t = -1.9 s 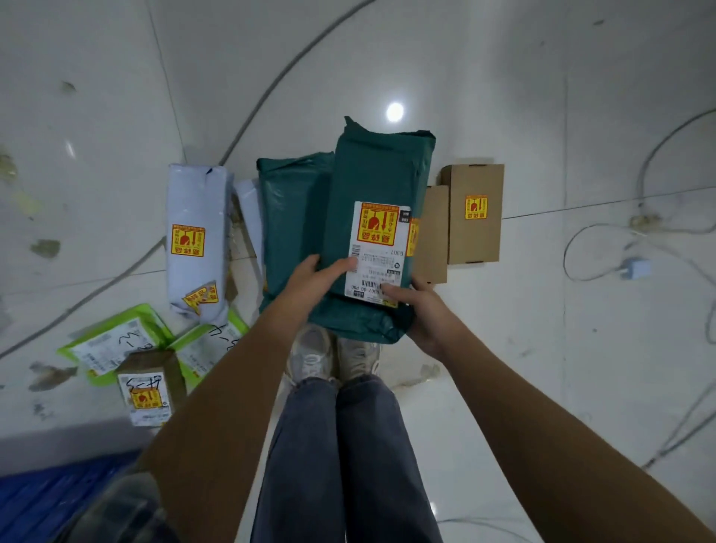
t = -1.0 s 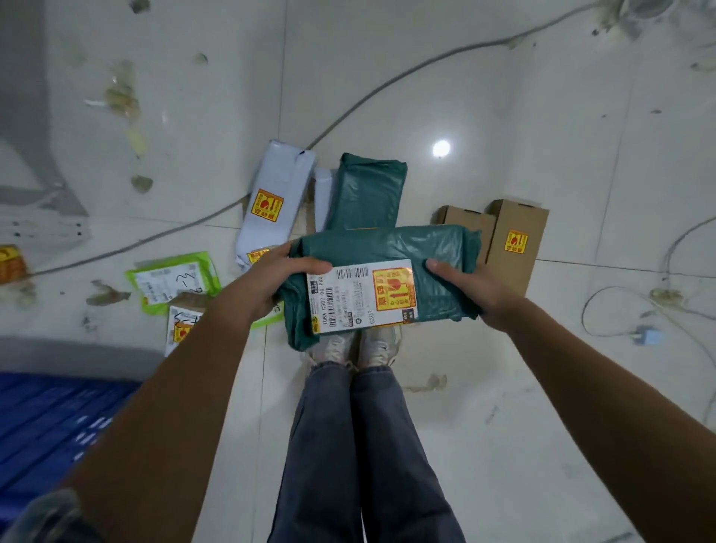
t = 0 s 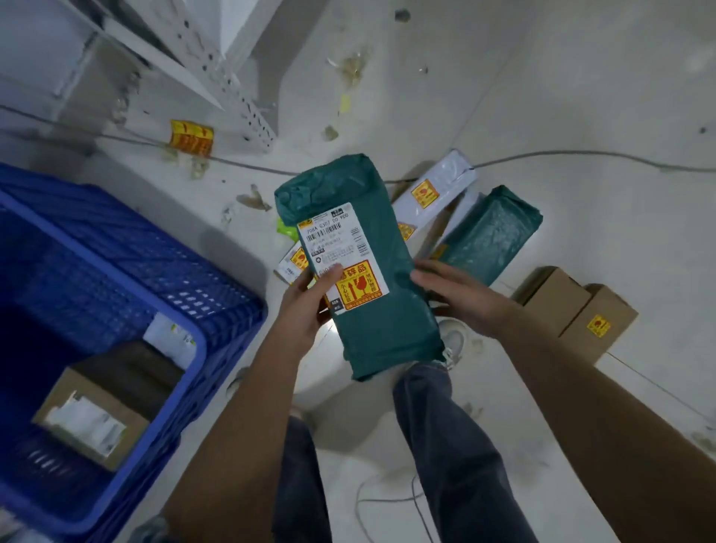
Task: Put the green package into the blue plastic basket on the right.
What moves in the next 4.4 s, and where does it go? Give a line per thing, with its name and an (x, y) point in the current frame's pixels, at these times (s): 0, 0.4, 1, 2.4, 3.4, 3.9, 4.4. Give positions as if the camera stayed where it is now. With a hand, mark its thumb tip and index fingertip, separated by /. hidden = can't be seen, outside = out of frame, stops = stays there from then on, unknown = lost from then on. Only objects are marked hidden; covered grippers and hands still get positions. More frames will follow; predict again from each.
narrow dark green package: (358, 269) (187, 306) (31, 337) (118, 325) (105, 324) stops
left hand: (341, 269)/(339, 259) (150, 326)/(171, 323) outside/(24, 358) (83, 343)/(88, 347) (164, 277)/(168, 276) (376, 324)/(364, 321) (445, 284)/(440, 268)
right hand: (412, 272)/(406, 262) (200, 314)/(210, 285) (13, 330)/(21, 304) (154, 306)/(157, 292) (311, 326)/(305, 331) (475, 382)/(470, 387) (483, 329)/(475, 330)

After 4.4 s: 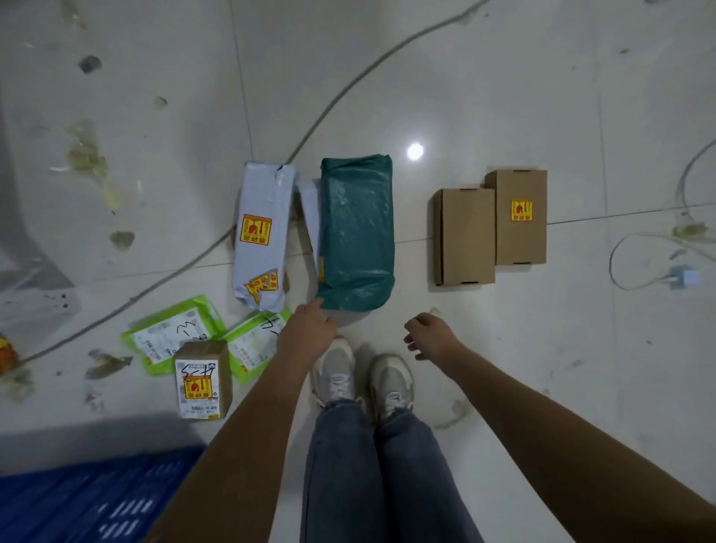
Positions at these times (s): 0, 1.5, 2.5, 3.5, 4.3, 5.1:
wide dark green package: (356, 232) (349, 268) (170, 529) outside outside outside
left hand: (335, 317)/(323, 297) (338, 272)/(331, 256) outside/(49, 523) outside outside outside
right hand: (410, 324)/(405, 330) (378, 281)/(414, 268) (236, 496)/(258, 419) outside outside outside

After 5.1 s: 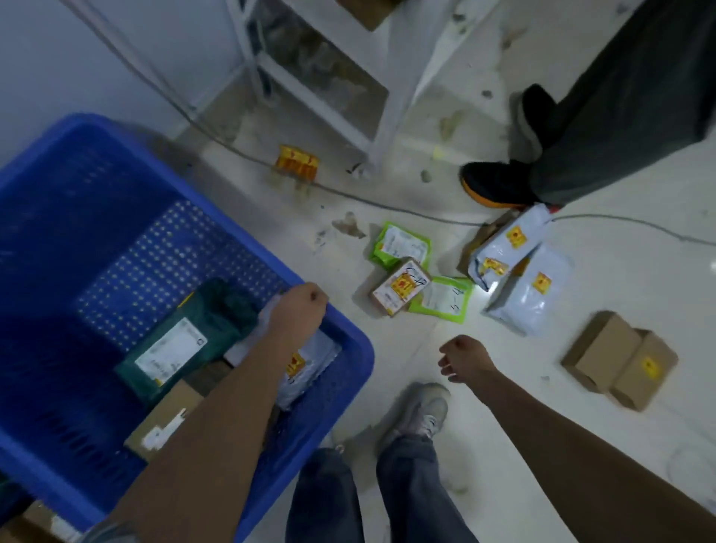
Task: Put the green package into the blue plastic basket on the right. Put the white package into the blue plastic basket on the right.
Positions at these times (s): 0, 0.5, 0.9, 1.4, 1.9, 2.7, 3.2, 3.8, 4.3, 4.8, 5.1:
wide white package: (533, 289) (533, 289) (533, 289) (533, 289) (533, 285) (568, 280) (590, 282) (559, 269) (476, 299) (287, 328) (215, 350)
left hand: (319, 293)/(322, 309) (407, 301)/(404, 316) (520, 302)/(507, 312) (540, 306)/(532, 314) (534, 298)/(512, 291) (587, 285)/(557, 273) (636, 281)/(611, 274) (566, 288)/(553, 279) (460, 327)/(446, 320) (226, 392)/(220, 391) (153, 420)/(156, 426)
right hand: (447, 350)/(442, 353) (514, 397)/(515, 401) (572, 378)/(574, 381) (607, 379)/(604, 381) (574, 311)/(565, 316) (594, 297)/(611, 305) (650, 295)/(642, 300) (604, 278)/(588, 278) (565, 282)/(571, 269) (348, 305)/(350, 299) (261, 328)/(257, 306)

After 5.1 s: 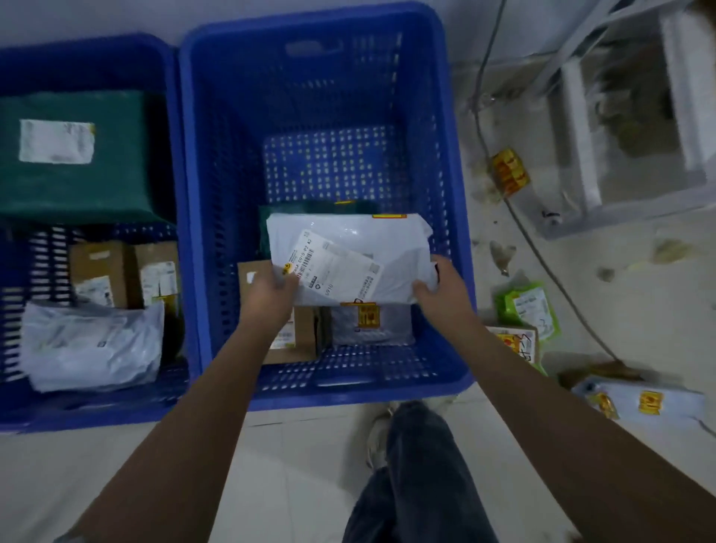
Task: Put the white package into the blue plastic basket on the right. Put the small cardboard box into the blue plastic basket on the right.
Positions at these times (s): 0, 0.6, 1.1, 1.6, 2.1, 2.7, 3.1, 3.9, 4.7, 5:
wide white package: (350, 259) (315, 212) (309, 229) (301, 227) stops
small labeled cardboard box: (512, 346) (512, 346) (512, 346) (512, 346) (512, 346) (512, 346) (506, 343) (527, 342) (558, 347) (446, 294)
left hand: (290, 270)/(284, 275) (272, 226)/(263, 219) (271, 244)/(260, 239) (350, 267)/(349, 264) (505, 367)/(509, 350) (501, 365)/(489, 334) (501, 356)/(471, 318) (518, 360)/(500, 343) (566, 305)/(551, 281) (446, 306)/(444, 283)
right hand: (418, 278)/(423, 258) (358, 221)/(365, 191) (346, 250)/(361, 230) (457, 357)/(463, 345) (504, 430)/(503, 431) (520, 397)/(520, 398) (526, 357)/(533, 364) (526, 358)/(516, 358) (606, 336)/(582, 334) (480, 299)/(473, 287)

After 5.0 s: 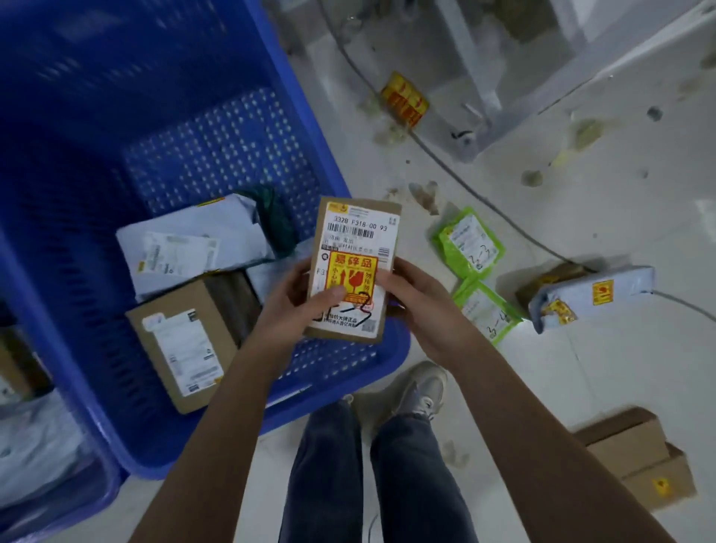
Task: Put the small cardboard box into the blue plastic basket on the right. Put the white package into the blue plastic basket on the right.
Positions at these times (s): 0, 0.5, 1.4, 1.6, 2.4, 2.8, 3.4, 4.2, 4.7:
small labeled cardboard box: (354, 270) (299, 296) (282, 317) (292, 318) stops
long white package: (593, 296) (593, 296) (593, 296) (593, 296) (593, 296) (593, 296) (586, 309) (578, 298) (534, 268)
left hand: (342, 291)/(333, 265) (288, 304)/(275, 299) (293, 344)/(283, 336) (305, 288)/(292, 276) (478, 310)/(474, 313) (544, 297)/(537, 294) (566, 315)/(562, 309) (604, 293)/(604, 284) (521, 241)/(520, 221)
right hand: (373, 272)/(364, 260) (297, 306)/(294, 287) (304, 336)/(309, 351) (303, 290)/(293, 285) (568, 399)/(573, 402) (579, 334)/(570, 332) (575, 310)/(557, 325) (643, 346)/(635, 350) (611, 263)/(607, 251)

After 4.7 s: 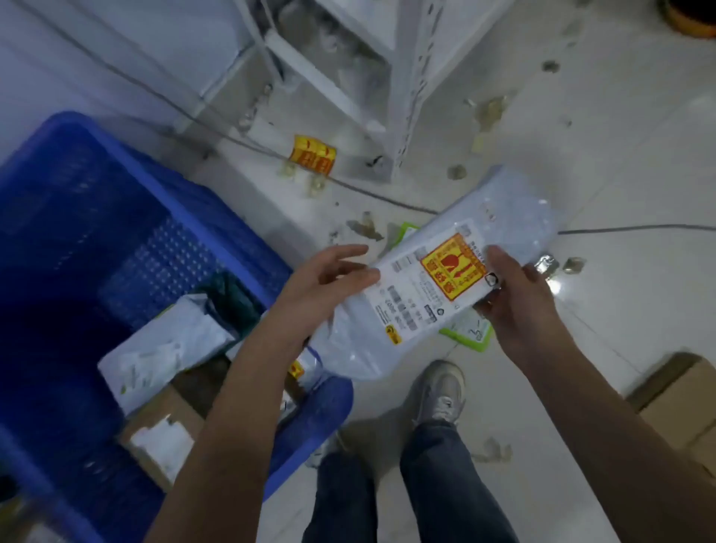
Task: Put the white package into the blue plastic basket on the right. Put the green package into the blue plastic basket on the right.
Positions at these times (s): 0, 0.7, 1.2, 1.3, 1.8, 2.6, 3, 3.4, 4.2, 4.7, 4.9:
long white package: (436, 274) (154, 361) (170, 347) (177, 347) (162, 364) (166, 357) stops
lime green pouch marked 3-4: (463, 315) (463, 315) (463, 315) (463, 315) (463, 315) (463, 315) (463, 315) (463, 315) (470, 327) (520, 369) (526, 393)
left hand: (375, 269)/(376, 248) (57, 405)/(44, 401) (106, 383)/(81, 373) (112, 393)/(94, 373) (118, 382)/(95, 368) (381, 319)/(381, 307) (418, 338)/(402, 324) (417, 341)/(411, 326) (449, 322)/(449, 316) (517, 330)/(499, 303) (518, 410)/(510, 384)
right hand: (484, 251)/(482, 238) (156, 347)/(149, 351) (165, 331)/(182, 322) (184, 340)/(191, 322) (196, 327)/(195, 330) (468, 410)/(458, 411) (500, 388)/(493, 387) (499, 358)/(493, 357) (499, 350)/(508, 332) (546, 386)/(539, 368) (554, 427)/(542, 399)

